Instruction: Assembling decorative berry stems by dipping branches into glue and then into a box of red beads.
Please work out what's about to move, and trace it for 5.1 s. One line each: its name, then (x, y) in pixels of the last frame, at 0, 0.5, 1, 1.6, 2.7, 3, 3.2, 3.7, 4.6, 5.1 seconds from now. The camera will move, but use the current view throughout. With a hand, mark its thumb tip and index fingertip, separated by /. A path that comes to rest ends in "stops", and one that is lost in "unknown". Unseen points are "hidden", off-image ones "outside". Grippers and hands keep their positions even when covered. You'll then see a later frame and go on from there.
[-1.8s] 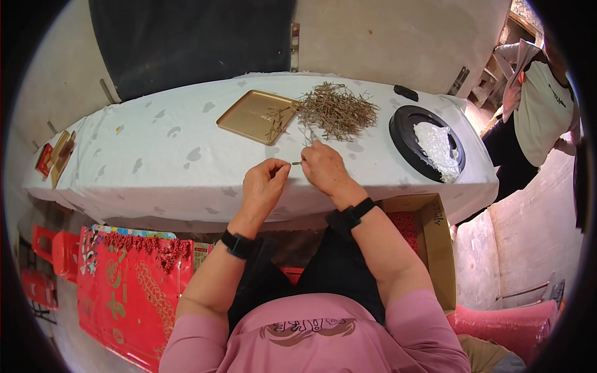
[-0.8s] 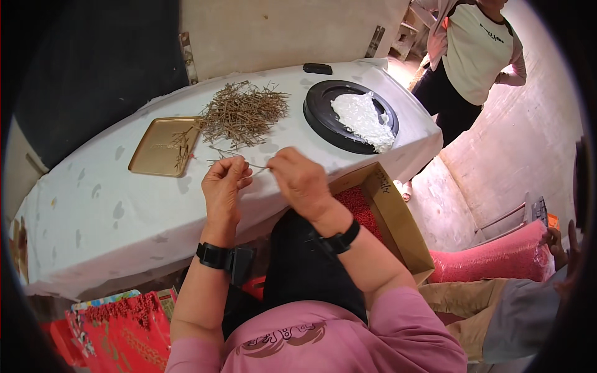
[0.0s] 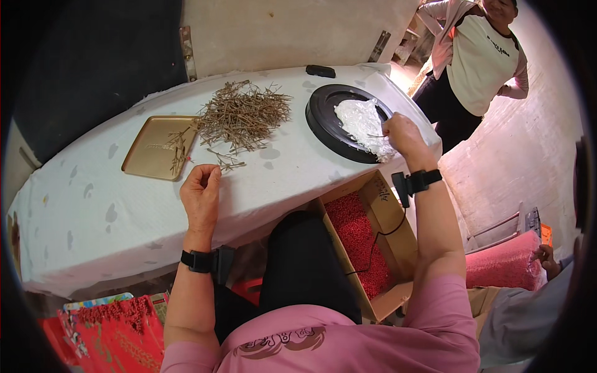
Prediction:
small forked twig: (375, 136) (372, 135) (381, 110) (376, 132) (385, 127) (390, 137) (390, 127) (389, 130) (393, 132) (399, 145)
right hand: (389, 130)/(387, 130) (384, 130)/(380, 128) (391, 118)/(387, 117) (391, 129)/(389, 129) (395, 131)/(393, 129) (400, 138)/(400, 138) (401, 128)/(399, 128) (398, 132)/(397, 132) (404, 139)/(402, 137) (410, 143)/(409, 142)

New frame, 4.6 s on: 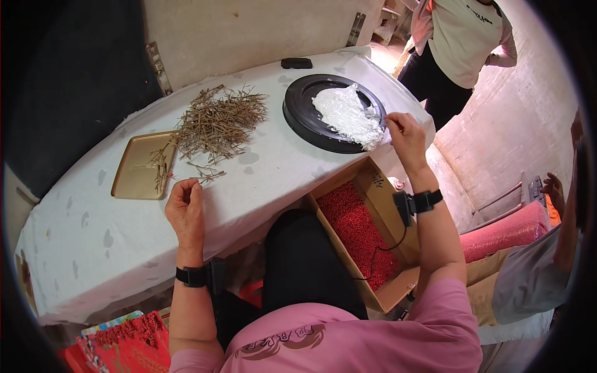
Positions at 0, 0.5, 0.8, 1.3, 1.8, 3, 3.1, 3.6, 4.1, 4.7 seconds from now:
small forked twig: (376, 117) (385, 129) (378, 128) (369, 186) (349, 214) (341, 210) stops
small white bowl: hidden hidden hidden hidden hidden (377, 225) (378, 215) (361, 251) (368, 228) (358, 255)
left hand: (197, 184)/(197, 182) (194, 183)/(194, 182) (222, 180)/(221, 175) (374, 197)/(377, 199) (341, 220)/(337, 218) (333, 220)/(331, 217) stops
right hand: (388, 123)/(387, 120) (396, 125)/(395, 124) (391, 127)/(391, 126) (379, 199)/(378, 197) (344, 237)/(342, 233) (380, 227)/(381, 211) (378, 217)/(387, 200) (352, 254)/(365, 244) (379, 227)/(374, 219) (354, 259)/(361, 247)

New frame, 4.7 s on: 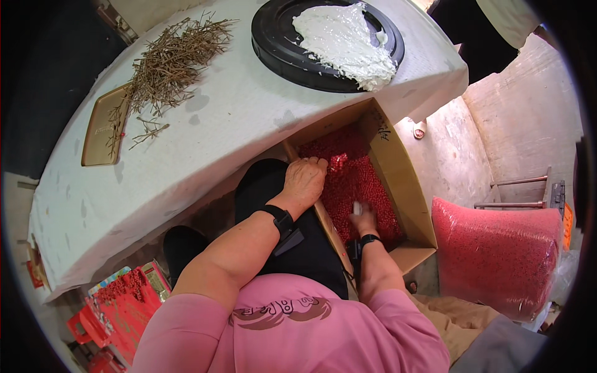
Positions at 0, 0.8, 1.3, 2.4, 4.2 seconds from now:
small forked twig: (338, 163) (334, 161) (332, 165) (333, 154) (127, 310)
small white bowl: (358, 209) (366, 164) (349, 201) (361, 189) hidden
left hand: (323, 171)/(319, 170) (317, 168)/(317, 165) (319, 165)/(320, 163) (322, 166)/(320, 162) (137, 317)/(136, 315)
right hand: (352, 213)/(363, 199) (362, 180)/(381, 157) (358, 207)/(359, 198) (372, 196)/(374, 184) (352, 170)/(354, 162)

